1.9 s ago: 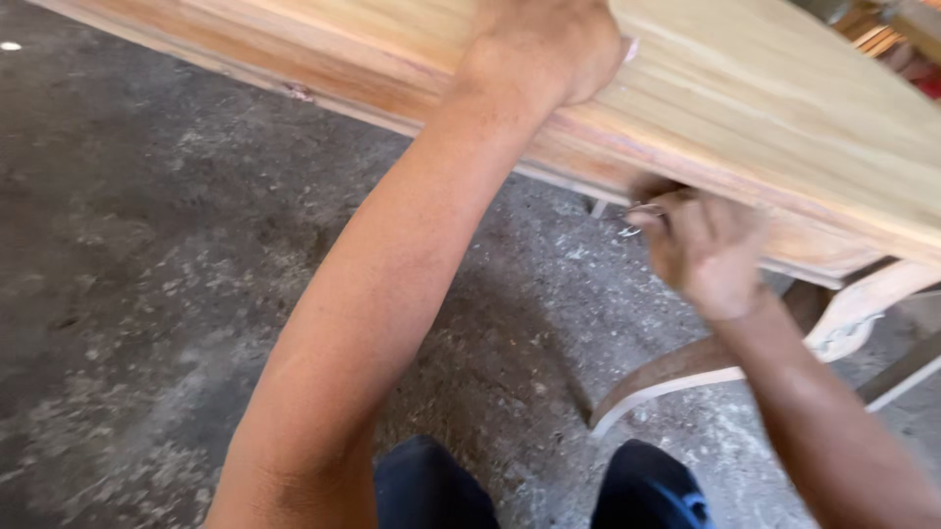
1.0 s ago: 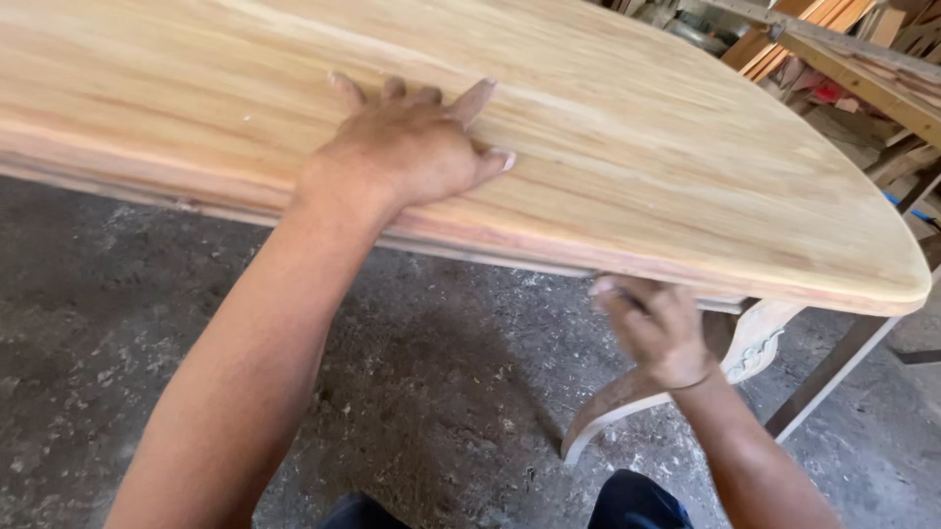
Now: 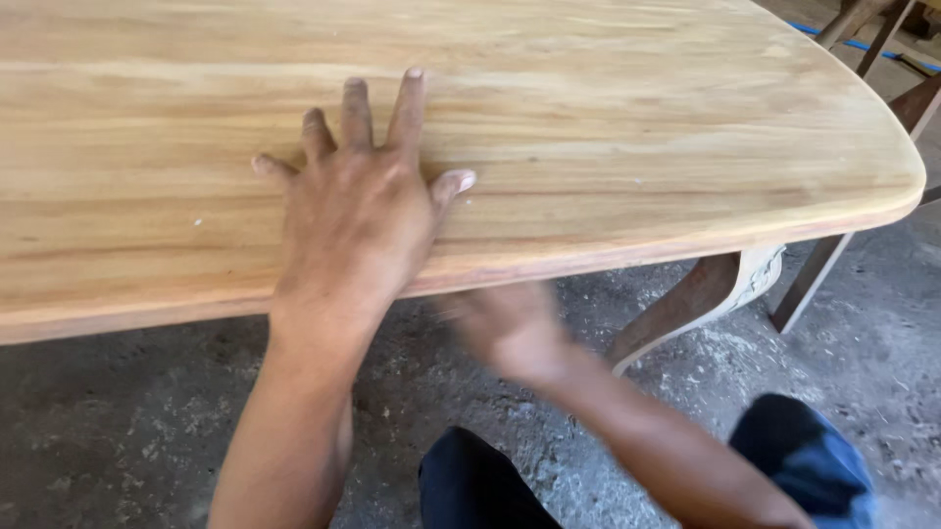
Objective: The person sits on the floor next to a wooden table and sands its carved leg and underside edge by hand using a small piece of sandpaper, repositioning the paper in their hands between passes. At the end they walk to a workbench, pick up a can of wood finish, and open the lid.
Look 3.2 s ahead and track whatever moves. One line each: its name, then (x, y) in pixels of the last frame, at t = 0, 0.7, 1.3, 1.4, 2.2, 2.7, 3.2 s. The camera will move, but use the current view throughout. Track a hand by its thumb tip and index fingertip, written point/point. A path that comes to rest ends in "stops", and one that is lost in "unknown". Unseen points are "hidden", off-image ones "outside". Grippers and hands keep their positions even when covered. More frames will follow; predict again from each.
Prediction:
small folded piece of sandpaper: hidden (506, 292) (652, 282) (593, 290) (604, 292) (602, 289) (641, 275)
left hand: (467, 185)/(415, 76) (427, 168)/(357, 97) (411, 156)/(340, 90) (404, 150)/(332, 88) (418, 160)/(347, 101) (418, 161)/(352, 101) (419, 161)/(353, 143)
right hand: (452, 296)/(446, 284) (533, 287)/(518, 276) (643, 266)/(647, 248) (607, 274)/(616, 254) (595, 280)/(607, 259) (628, 276)/(621, 260) (651, 259)/(650, 249)

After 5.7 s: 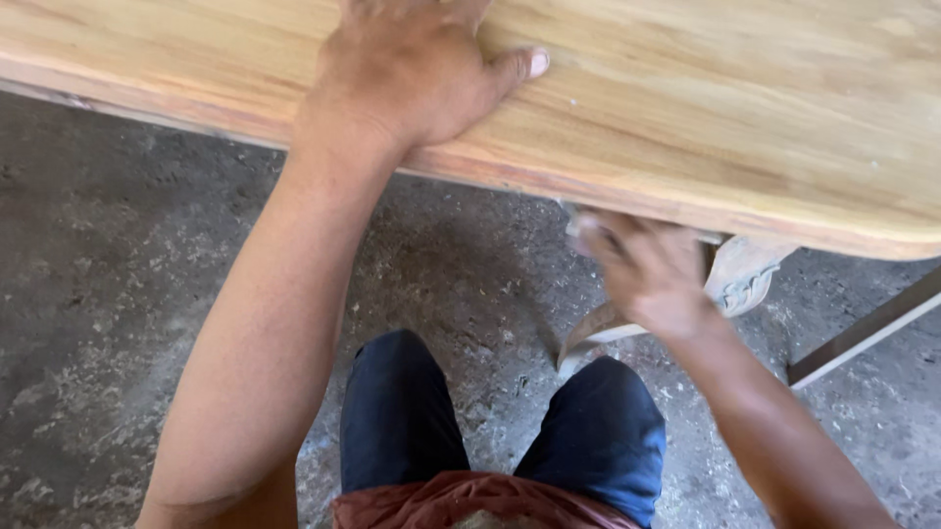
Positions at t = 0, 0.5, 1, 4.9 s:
small folded piece of sandpaper: (581, 234) (580, 213) (584, 210) (592, 208)
right hand: (596, 241)/(602, 220) (570, 237)/(569, 213) (588, 229)/(562, 212) (590, 191)/(585, 184)

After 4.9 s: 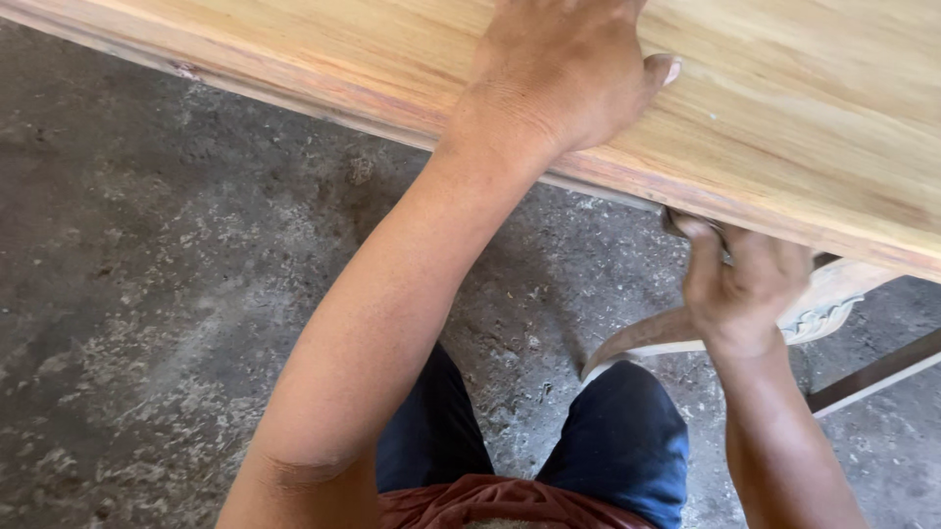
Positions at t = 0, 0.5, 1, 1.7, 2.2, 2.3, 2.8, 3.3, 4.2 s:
small folded piece of sandpaper: (682, 225) (621, 209) (654, 225) (651, 350) (695, 251) (702, 236) hidden hidden hidden
right hand: (681, 208)/(678, 200) (636, 217)/(624, 193) (687, 239)/(703, 226) (649, 371)/(661, 347) outside (927, 126)/outside (910, 139)/(907, 111) (923, 137)/(933, 102) (930, 134)/(931, 102)

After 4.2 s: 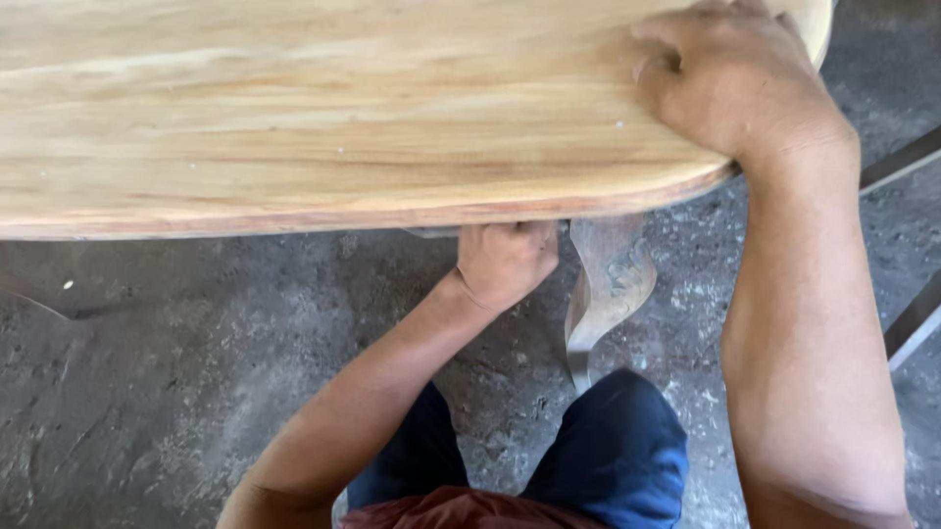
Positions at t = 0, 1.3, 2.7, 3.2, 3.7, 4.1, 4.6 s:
small folded piece of sandpaper: hidden (569, 253) (540, 240) (528, 252) (515, 386) (559, 387) (617, 266)
left hand: (528, 217)/(532, 213) (389, 162)/(368, 134) unknown
right hand: (654, 60)/(655, 29) (542, 265)/(556, 243) (553, 241)/(540, 215) (564, 252)/(560, 226) (509, 411)/(515, 360) (542, 417)/(569, 387) (636, 90)/(664, 33)

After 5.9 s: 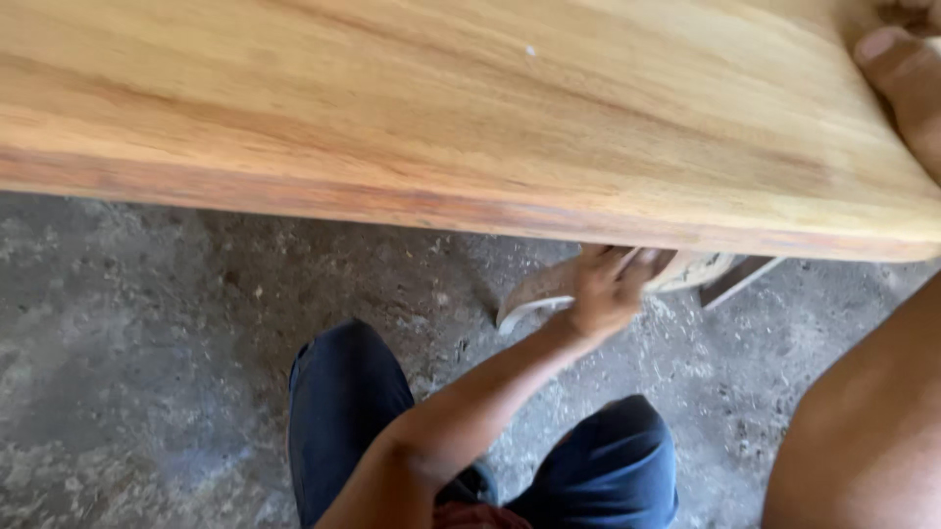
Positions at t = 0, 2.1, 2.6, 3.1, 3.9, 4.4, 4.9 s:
small folded piece of sandpaper: (629, 262) (644, 277) (629, 275) (585, 269) (502, 332) (538, 364) (530, 334)
left hand: (641, 255)/(650, 240) (617, 293)/(627, 292) (604, 289)/(610, 275) (594, 289)/(599, 258) (515, 309)/(523, 298) (522, 340)/(527, 340) (517, 315)/(521, 320)

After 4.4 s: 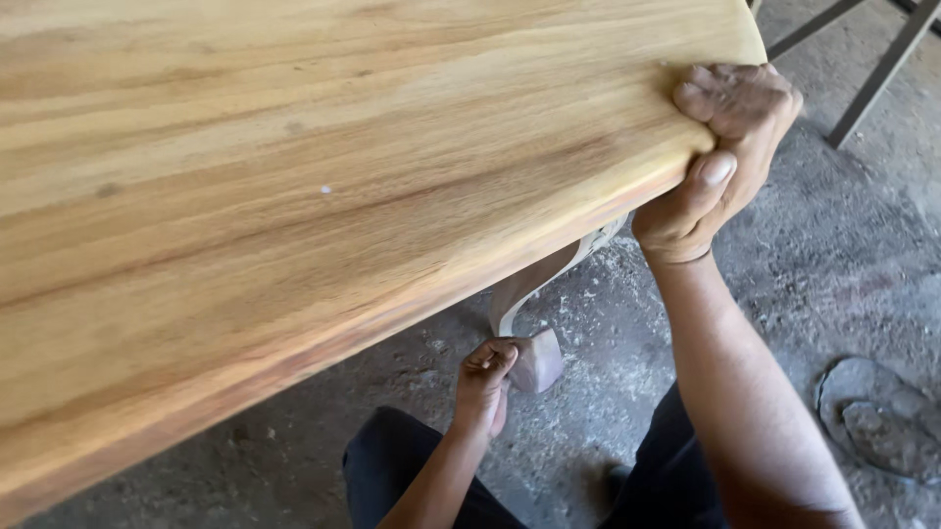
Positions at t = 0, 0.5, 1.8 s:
small folded piece of sandpaper: (537, 360) (515, 339) (521, 189)
left hand: (512, 347)/(516, 345) (495, 329)/(502, 331) outside
right hand: (721, 166)/(681, 107) (579, 276)/(602, 224) (521, 211)/(512, 180)

